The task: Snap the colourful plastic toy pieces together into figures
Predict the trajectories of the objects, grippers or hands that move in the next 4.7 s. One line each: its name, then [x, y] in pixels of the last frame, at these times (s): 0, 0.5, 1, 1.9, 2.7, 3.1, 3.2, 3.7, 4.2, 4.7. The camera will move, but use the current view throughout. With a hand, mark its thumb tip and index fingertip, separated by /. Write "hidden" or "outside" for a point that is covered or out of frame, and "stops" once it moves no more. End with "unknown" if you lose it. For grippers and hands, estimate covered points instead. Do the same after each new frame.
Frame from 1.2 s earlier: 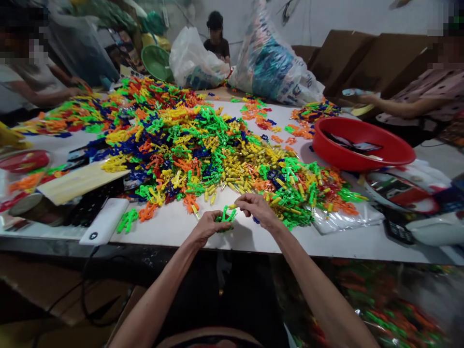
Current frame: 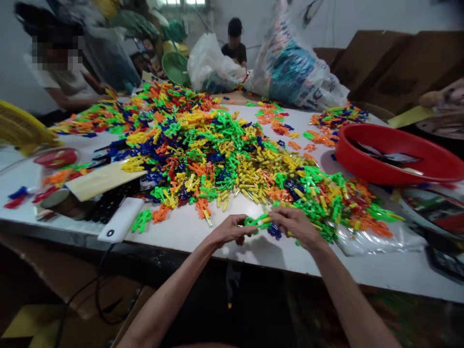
yellow plastic peg: hidden hidden hidden [237, 215] [246, 211] hidden hidden hidden hidden hidden
green plastic toy piece: hidden hidden hidden hidden hidden hidden hidden [225, 192] [228, 220] [239, 228]
yellow plastic peg: hidden hidden hidden hidden hidden hidden hidden hidden [243, 218] [249, 226]
left hand: [254, 226]/[253, 226] [211, 189]/[217, 188] unknown
right hand: [274, 211]/[274, 218] [230, 200]/[233, 200] [219, 194]/[223, 189] [243, 217]/[244, 215] [246, 214]/[250, 210] [311, 184]/[315, 182] [308, 180]/[313, 175] [249, 190]/[244, 182] [247, 216]/[245, 219] [255, 225]/[250, 225]

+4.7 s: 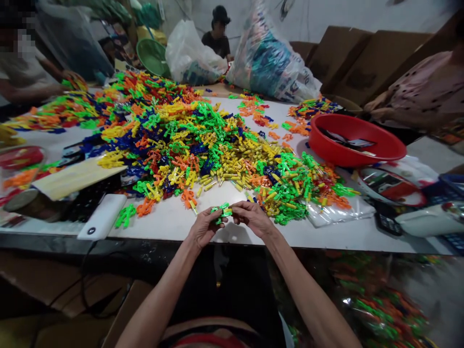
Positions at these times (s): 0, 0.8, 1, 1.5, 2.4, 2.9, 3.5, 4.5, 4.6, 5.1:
green plastic toy piece: hidden hidden [185, 170] [198, 196] [218, 205] [222, 202] hidden hidden hidden hidden
yellow plastic peg: hidden hidden hidden [213, 200] [230, 209] [231, 204] hidden hidden hidden hidden
yellow plastic toy piece: hidden hidden hidden hidden hidden hidden hidden [218, 201] [221, 204] [227, 211]
yellow plastic peg: hidden hidden hidden hidden hidden hidden hidden [229, 203] [231, 206] [237, 212]
left hand: [224, 210]/[222, 209] [189, 178]/[187, 174] [188, 172]/[187, 173] [201, 191]/[197, 193] [224, 200]/[221, 203] [227, 197]/[223, 200] [195, 180]/[194, 178] [222, 199]/[215, 197] [225, 201]/[219, 199] [230, 209]/[228, 208]
right hand: [235, 209]/[231, 210] [234, 177]/[232, 175] [211, 187]/[206, 185] [215, 201]/[214, 201] [233, 208]/[233, 213] [232, 204]/[234, 209] [245, 174]/[245, 169] [231, 206]/[229, 207] [236, 207]/[233, 209] [242, 211]/[238, 215]

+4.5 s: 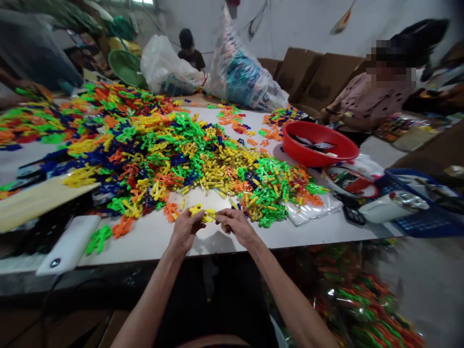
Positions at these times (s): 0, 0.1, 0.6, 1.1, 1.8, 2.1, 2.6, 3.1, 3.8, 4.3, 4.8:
yellow plastic toy piece: [202, 215] [205, 217] [211, 225] [212, 228] [233, 191] hidden hidden hidden hidden hidden hidden
yellow plastic peg: [212, 216] [215, 219] [221, 224] [220, 227] hidden hidden hidden hidden hidden hidden hidden
dark blue plastic toy piece: hidden hidden hidden hidden hidden hidden hidden [193, 210] [205, 234] [208, 238] [213, 229]
yellow plastic peg: hidden hidden hidden hidden hidden hidden hidden [220, 196] [213, 229] [213, 236] [218, 225]
left hand: [205, 213]/[199, 210] [208, 214]/[202, 213] [214, 222]/[212, 220] [212, 225]/[210, 225] [204, 204]/[202, 199] [183, 189]/[185, 190] [194, 185]/[192, 180] [191, 193]/[195, 199] [219, 239]/[215, 228] [218, 247]/[216, 219] [222, 229]/[215, 206]
right hand: [215, 219]/[213, 220] [220, 219]/[217, 221] [226, 223]/[223, 227] [222, 225]/[223, 230] [249, 190]/[250, 192] [213, 191]/[215, 192] [198, 207]/[197, 203] [221, 193]/[225, 191] [212, 221]/[216, 220] [215, 226]/[219, 229] [221, 215]/[224, 220]

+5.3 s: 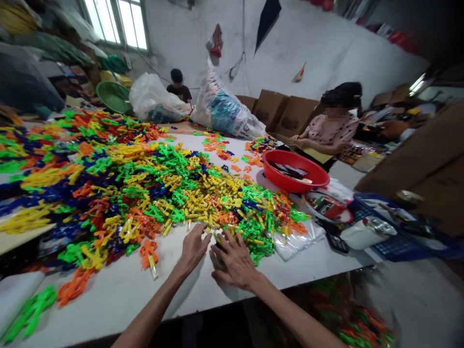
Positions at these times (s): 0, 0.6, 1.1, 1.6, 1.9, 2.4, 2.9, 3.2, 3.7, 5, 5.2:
yellow plastic toy piece: hidden hidden hidden hidden hidden hidden [191, 270] [196, 269] [203, 270] hidden hidden
yellow plastic peg: hidden hidden hidden hidden hidden hidden hidden [209, 253] [211, 265] hidden hidden
pile of assembled colourful toys: [261, 224] [272, 213] [278, 212] stops
pile of yellow plastic pegs: [209, 203] [219, 196] [208, 204] [201, 217] [204, 217] [199, 224] stops
left hand: [208, 233]/[209, 226] [218, 220]/[220, 207] [212, 231]/[216, 219] [206, 250]/[215, 240] [196, 248]/[202, 237] [181, 243]/[177, 244] [196, 264]/[191, 261] [200, 268]/[197, 260] [205, 268]/[204, 264] [209, 231]/[211, 229] [215, 232]/[214, 233]
right hand: [219, 261]/[217, 237] [240, 213]/[237, 204] [215, 190]/[220, 185] [196, 216]/[198, 204] [220, 219]/[217, 218] [226, 226]/[222, 226] [226, 249]/[217, 245] [213, 251]/[215, 242] [213, 256]/[215, 258] [227, 236]/[224, 233] [230, 231]/[230, 234]

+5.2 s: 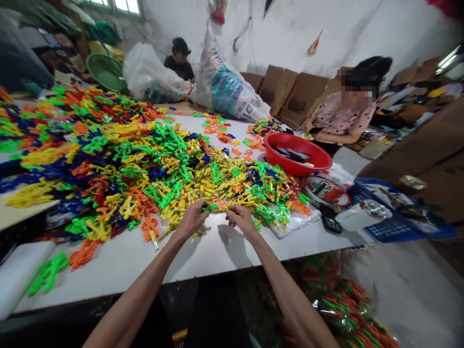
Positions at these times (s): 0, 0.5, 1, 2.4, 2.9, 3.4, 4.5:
green plastic toy piece: [210, 208] [214, 239] [213, 243] hidden hidden hidden hidden
orange plastic toy piece: hidden hidden hidden [206, 220] [212, 243] [211, 232] hidden
yellow plastic peg: hidden hidden hidden [228, 215] [221, 239] [221, 231] hidden
left hand: [211, 212]/[210, 213] [215, 238]/[215, 235] [216, 242]/[216, 237] [214, 217]/[212, 222] [215, 242]/[214, 248] [210, 238]/[210, 233] [212, 199]/[210, 195]
right hand: [226, 211]/[226, 214] [221, 233]/[223, 235] [224, 234]/[223, 230] [231, 215]/[229, 219] [222, 233]/[225, 240] [226, 222]/[232, 233] [209, 237]/[205, 233]

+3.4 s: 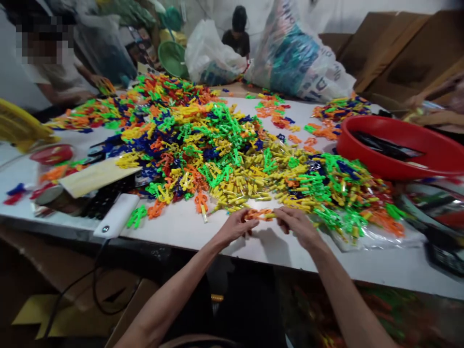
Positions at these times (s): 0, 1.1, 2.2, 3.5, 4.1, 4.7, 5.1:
orange plastic toy piece: hidden hidden hidden hidden [220, 203] [231, 223] [234, 226]
yellow plastic peg: hidden hidden hidden hidden [238, 206] [238, 221] [240, 226]
left hand: [257, 220]/[256, 215] [265, 182]/[262, 177] [243, 210]/[238, 208] [206, 175]/[207, 168] [217, 203]/[213, 199] [233, 218]/[235, 216] [235, 219]/[235, 220]
right hand: [277, 208]/[282, 221] [253, 219]/[249, 215] [257, 214]/[259, 213] [274, 202]/[273, 199] [243, 208]/[244, 212] [242, 218]/[242, 220] [243, 222]/[244, 224]

